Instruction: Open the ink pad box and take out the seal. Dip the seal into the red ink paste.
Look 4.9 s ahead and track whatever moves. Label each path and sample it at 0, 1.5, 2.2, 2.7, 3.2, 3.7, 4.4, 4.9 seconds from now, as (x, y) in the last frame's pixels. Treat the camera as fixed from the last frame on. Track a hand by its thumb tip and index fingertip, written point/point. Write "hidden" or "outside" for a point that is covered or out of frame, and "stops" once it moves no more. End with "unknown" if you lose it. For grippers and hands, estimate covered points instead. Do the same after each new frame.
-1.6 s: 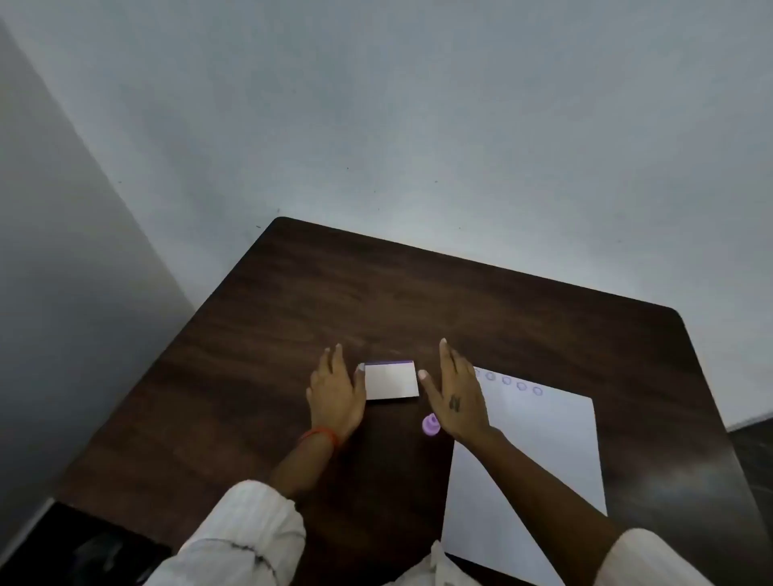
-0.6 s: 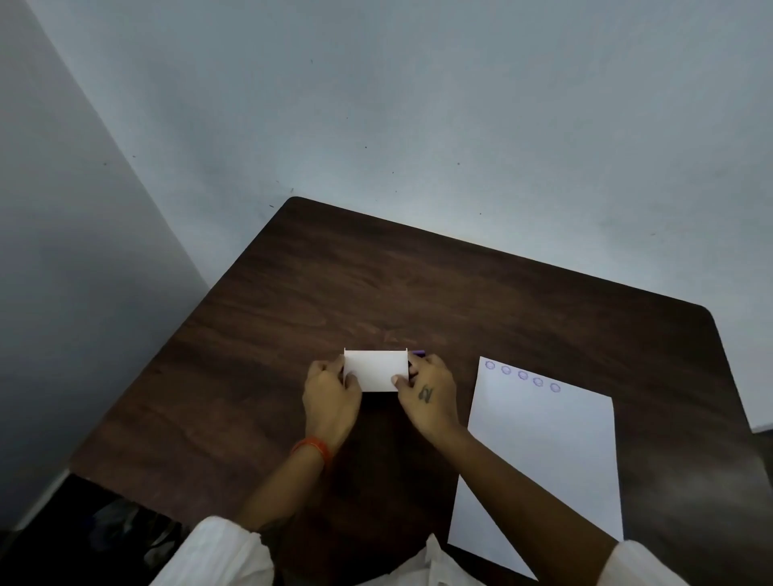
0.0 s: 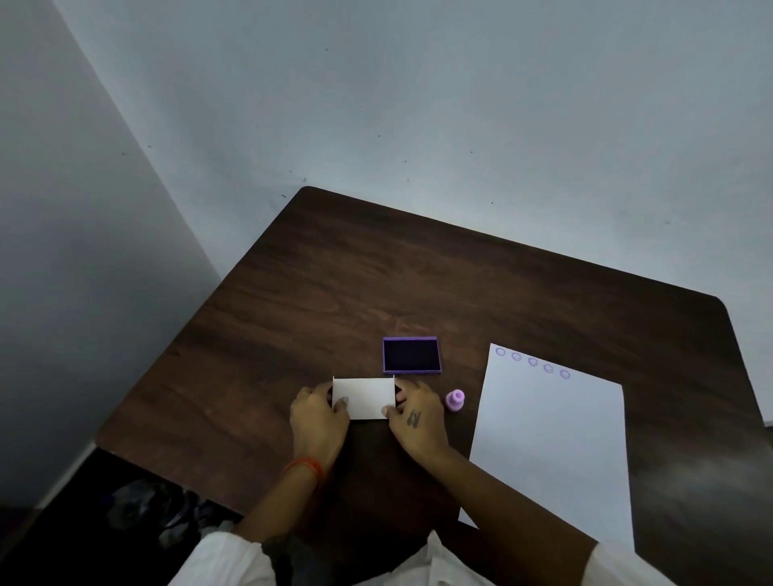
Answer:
small purple seal stamp: (455, 399) (472, 383) (477, 390) (497, 382) (498, 374) (426, 351) (400, 359) (403, 350)
round purple seal cap: (454, 405) (460, 388) (462, 394) (460, 400) (460, 415) stops
left hand: (343, 396)/(332, 380) (461, 393)/(464, 377) (465, 399)/(462, 379) (460, 405)/(461, 388) (461, 418)/(455, 391) (396, 370)/(384, 321) (397, 371)/(390, 329) (399, 373)/(392, 329)
right hand: (385, 405)/(391, 377) (462, 378)/(465, 376) (465, 386)/(464, 383) (498, 391)/(493, 381) (501, 383)/(497, 370) (423, 348)/(424, 345) (402, 363)/(399, 342) (409, 348)/(402, 339)

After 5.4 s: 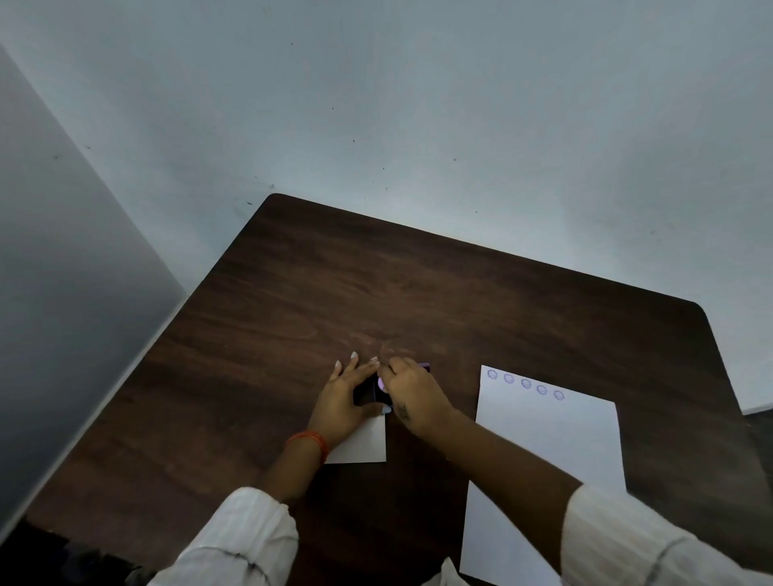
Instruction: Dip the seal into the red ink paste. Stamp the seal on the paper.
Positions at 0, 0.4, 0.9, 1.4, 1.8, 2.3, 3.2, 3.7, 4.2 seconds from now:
small purple seal stamp: (383, 384) (388, 376) (399, 385) (406, 380) (409, 387) (414, 384) (420, 384) (520, 397) (623, 426)
left hand: (387, 405)/(377, 354) (387, 405)/(379, 356) (386, 404)/(375, 354) (387, 404)/(375, 354) (387, 404)/(374, 354) (387, 405)/(374, 353) (388, 403)/(377, 353) (397, 401)/(378, 348) (522, 418)/(517, 371)
right hand: (387, 391)/(377, 360) (395, 369)/(392, 367) (401, 387)/(399, 368) (409, 372)/(409, 374) (413, 387)/(407, 370) (418, 377)/(411, 376) (420, 380)/(418, 373) (522, 402)/(516, 391) (625, 432)/(618, 422)

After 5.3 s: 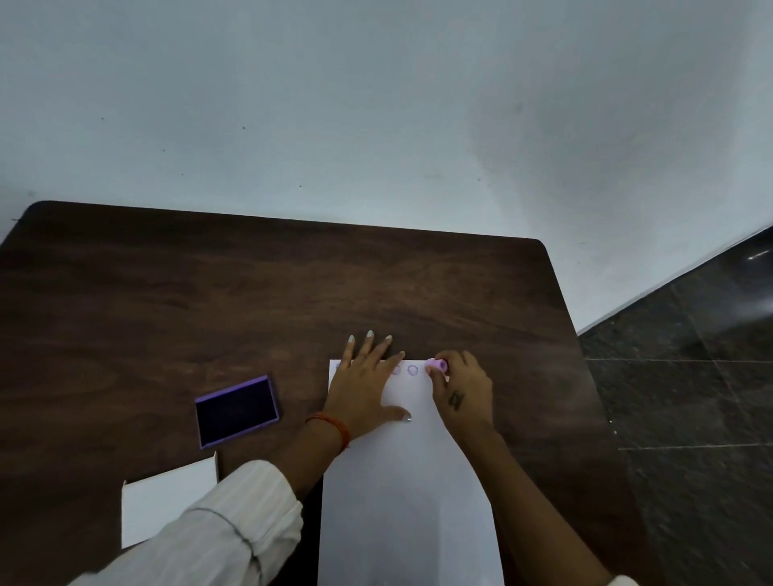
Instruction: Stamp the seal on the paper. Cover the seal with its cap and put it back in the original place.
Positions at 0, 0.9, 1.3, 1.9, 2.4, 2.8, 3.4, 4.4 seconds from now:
small purple seal stamp: (436, 366) (427, 370) (426, 370) (426, 369) (460, 356) (430, 430) (381, 475) (314, 493)
left hand: (413, 408)/(404, 346) (412, 409)/(404, 348) (412, 410)/(406, 348) (412, 408)/(406, 347) (413, 395)/(400, 337) (327, 454)/(306, 396) (308, 475)/(304, 454) (309, 484)/(304, 447)
right hand: (432, 362)/(437, 359) (421, 375)/(432, 357) (421, 373)/(429, 357) (421, 368)/(426, 355) (453, 351)/(455, 354) (434, 422)/(422, 426) (386, 465)/(370, 470) (302, 480)/(305, 466)

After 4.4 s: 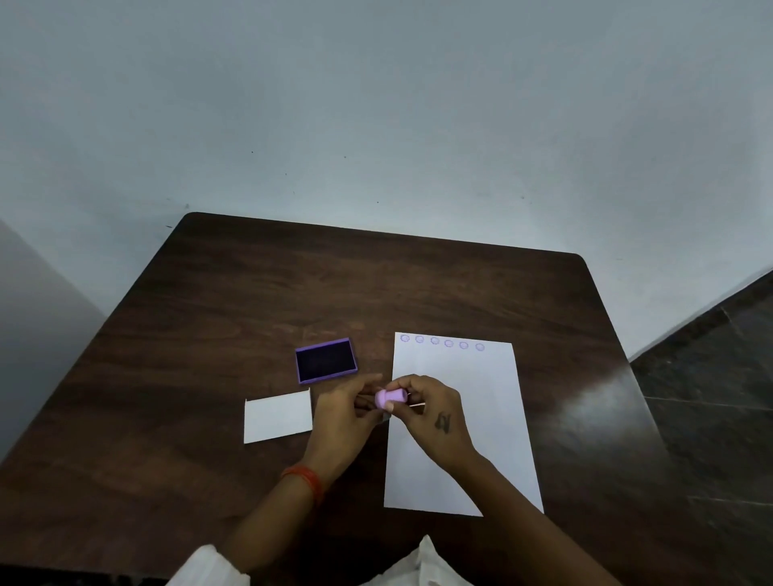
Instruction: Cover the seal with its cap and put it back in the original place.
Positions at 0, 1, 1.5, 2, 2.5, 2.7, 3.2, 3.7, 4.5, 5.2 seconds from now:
white ink pad lid: (278, 417) (278, 417) (278, 417) (278, 417) (282, 415) (283, 416) (288, 396) (323, 361) stops
small purple seal stamp: (395, 398) (389, 400) (367, 395) stops
round purple seal cap: (382, 400) (374, 401) (365, 400) stops
left hand: (387, 403)/(383, 376) (378, 404)/(377, 388) (358, 412)/(352, 390) (315, 391)/(309, 367) (254, 412)/(236, 392) (256, 417)/(239, 401) (259, 398)/(246, 382) (298, 362)/(285, 345) (300, 367)/(292, 354) (300, 366)/(294, 354)
right hand: (383, 394)/(385, 387) (369, 400)/(374, 392) (356, 375)/(364, 400) (339, 378)/(357, 353) (294, 411)/(307, 382) (298, 411)/(307, 392) (305, 393)/(313, 371) (340, 355)/(346, 339) (344, 362)/(353, 346) (347, 355)/(353, 338)

